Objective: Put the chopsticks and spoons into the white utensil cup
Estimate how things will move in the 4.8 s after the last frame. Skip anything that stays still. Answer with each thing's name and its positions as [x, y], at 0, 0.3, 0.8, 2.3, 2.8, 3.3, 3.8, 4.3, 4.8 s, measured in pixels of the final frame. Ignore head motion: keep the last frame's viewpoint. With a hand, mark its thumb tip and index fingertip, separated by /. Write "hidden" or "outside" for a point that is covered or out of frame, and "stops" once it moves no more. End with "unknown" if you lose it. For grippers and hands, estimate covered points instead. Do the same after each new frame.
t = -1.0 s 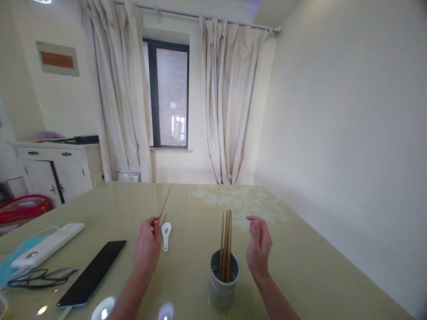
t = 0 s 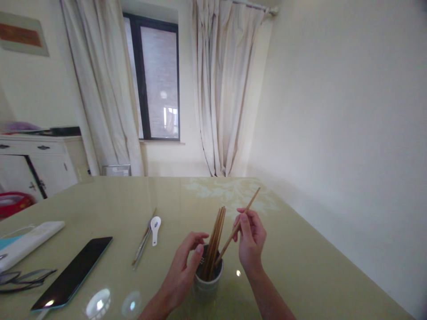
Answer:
wooden chopstick: [238, 225] [222, 229] [214, 234] [213, 234] [213, 234] [213, 234] [213, 234] hidden hidden
wooden chopstick: [146, 233] [146, 233] [146, 233] [149, 229] [147, 229] [157, 198] [242, 226] [222, 229] [214, 233]
left hand: [201, 244]/[207, 238] [202, 243]/[207, 236] [203, 241]/[209, 242] [143, 235]/[142, 241] [140, 235]/[141, 240] [147, 221]/[151, 216] [188, 252]/[195, 237] [196, 252]/[202, 242] [197, 254]/[203, 238]
right hand: [243, 213]/[238, 212] [221, 219]/[219, 219] [212, 223]/[212, 234] [214, 227]/[219, 242] [215, 226]/[219, 242] [233, 216]/[224, 210] [247, 222]/[238, 229] [220, 218]/[214, 215] [209, 228]/[214, 243]

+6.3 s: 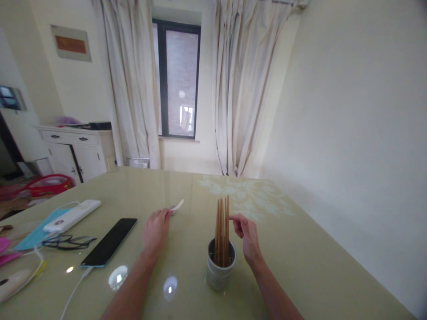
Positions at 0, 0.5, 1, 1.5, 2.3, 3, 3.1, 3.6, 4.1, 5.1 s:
white ceramic spoon: [176, 208] [227, 228] [218, 249] [215, 253] [214, 248] stops
long metal spoon: [166, 225] [166, 225] [166, 225] [170, 214] [178, 199] [225, 214] [236, 210] [229, 229] [225, 231] [231, 223]
left hand: [169, 211]/[171, 214] [206, 247]/[212, 231] [216, 233]/[222, 242] [171, 220]/[169, 221] [176, 211]/[177, 212] [212, 235]/[217, 232] [217, 238]/[221, 240] [220, 241]/[219, 246] [220, 243]/[218, 247] [189, 213]/[187, 219]
right hand: [244, 216]/[227, 220] [236, 219]/[231, 222] [220, 236]/[217, 242] [217, 243]/[218, 250] [229, 228]/[223, 228] [259, 197]/[255, 197] [269, 194]/[265, 193] [236, 223]/[232, 225] [230, 227]/[234, 234] [237, 218]/[239, 218]

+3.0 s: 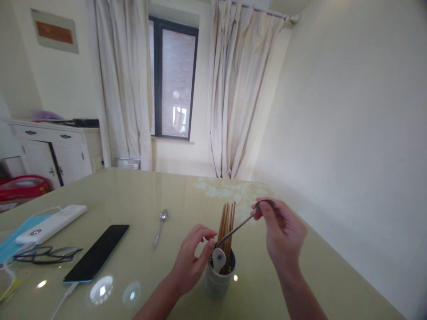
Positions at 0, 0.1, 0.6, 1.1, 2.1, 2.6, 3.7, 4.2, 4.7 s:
white utensil cup: [219, 276] [219, 276] [219, 276] [219, 276] [219, 276] [219, 276] [221, 266] stops
long metal spoon: [242, 224] [252, 219] [239, 237] [233, 239] [242, 229] stops
metal spoon: [160, 227] [160, 227] [160, 227] [160, 227] [160, 227] [167, 213] [249, 232] [231, 252] [231, 233]
left hand: [212, 241]/[217, 237] [217, 244]/[220, 245] [219, 246]/[218, 252] [220, 249]/[217, 253] [186, 217]/[183, 224] [162, 224]/[161, 229] [231, 277]/[218, 226] [234, 293]/[221, 225] [235, 287]/[222, 226]
right hand: [261, 202]/[256, 201] [270, 198]/[266, 197] [236, 227]/[232, 229] [230, 231]/[233, 238] [236, 222]/[237, 222] [251, 218]/[235, 224] [254, 225]/[246, 224] [235, 244]/[228, 244] [239, 241]/[234, 234]

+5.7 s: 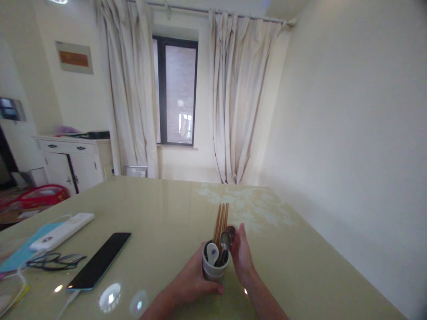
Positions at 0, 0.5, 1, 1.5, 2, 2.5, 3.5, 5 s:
white utensil cup: [215, 265] [214, 266] [216, 264] [215, 269] [216, 267] [214, 268] [256, 230] [269, 226]
bunch of wooden chopsticks: [221, 226] [221, 226] [221, 226] [221, 226] [219, 225] [218, 226] [276, 201] [276, 201]
left hand: [225, 295]/[221, 247] [212, 298]/[219, 245] [216, 298]/[220, 245] [195, 224]/[201, 220] [225, 213]/[225, 216] [223, 212]/[222, 211] [202, 231]/[210, 232] [221, 284]/[236, 278]
right hand: [240, 223]/[225, 230] [242, 228]/[216, 235] [242, 231]/[214, 236] [243, 245]/[218, 227] [216, 281]/[209, 249] [217, 282]/[208, 248] [251, 227]/[257, 217] [206, 270]/[205, 268]

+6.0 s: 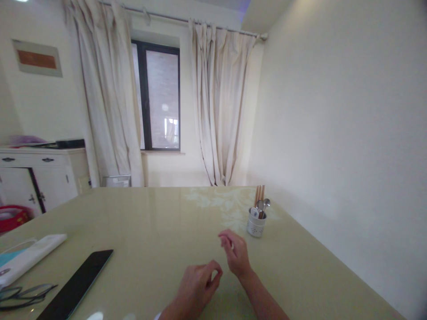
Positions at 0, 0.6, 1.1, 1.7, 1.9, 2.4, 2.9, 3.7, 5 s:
white utensil cup: [256, 224] [256, 222] [224, 236] [208, 251] [208, 248] [208, 252] [186, 242] [170, 238] [167, 238]
left hand: [218, 274]/[222, 275] [209, 248]/[188, 264] [214, 264]/[206, 238] [214, 264]/[204, 232] [213, 263]/[201, 230] [212, 272]/[209, 242] [190, 252]/[186, 232] [174, 244]/[169, 226] [215, 272]/[216, 268]
right hand: [222, 236]/[218, 242] [249, 220]/[259, 216] [219, 238]/[225, 225] [199, 261]/[206, 237] [205, 257]/[210, 230] [206, 261]/[205, 239] [205, 259]/[206, 235] [206, 251]/[209, 246] [188, 289]/[178, 279]

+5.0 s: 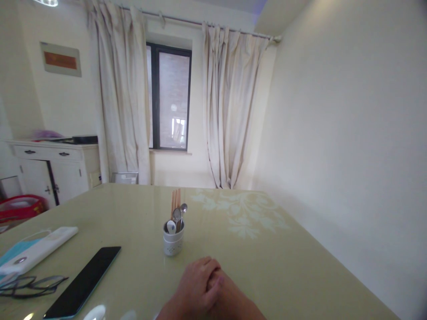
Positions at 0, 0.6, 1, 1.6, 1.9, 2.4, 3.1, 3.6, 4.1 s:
white utensil cup: [173, 240] [173, 240] [174, 235] [208, 262] [207, 267] [202, 272] stops
bunch of wooden chopsticks: [175, 204] [175, 204] [175, 204] [175, 204] [175, 204] [201, 231] [195, 217] [179, 240] [167, 256]
left hand: [221, 280]/[223, 276] [194, 246]/[197, 243] [183, 232]/[169, 225] [214, 288]/[213, 244] [203, 250]/[204, 236] [205, 218]/[210, 219] [195, 194]/[198, 201] unknown
right hand: [192, 295]/[182, 283] [197, 289]/[187, 274] [216, 251]/[212, 249] [202, 270]/[205, 249] [200, 271]/[203, 248] [198, 278]/[200, 249] [198, 274]/[199, 252] stops

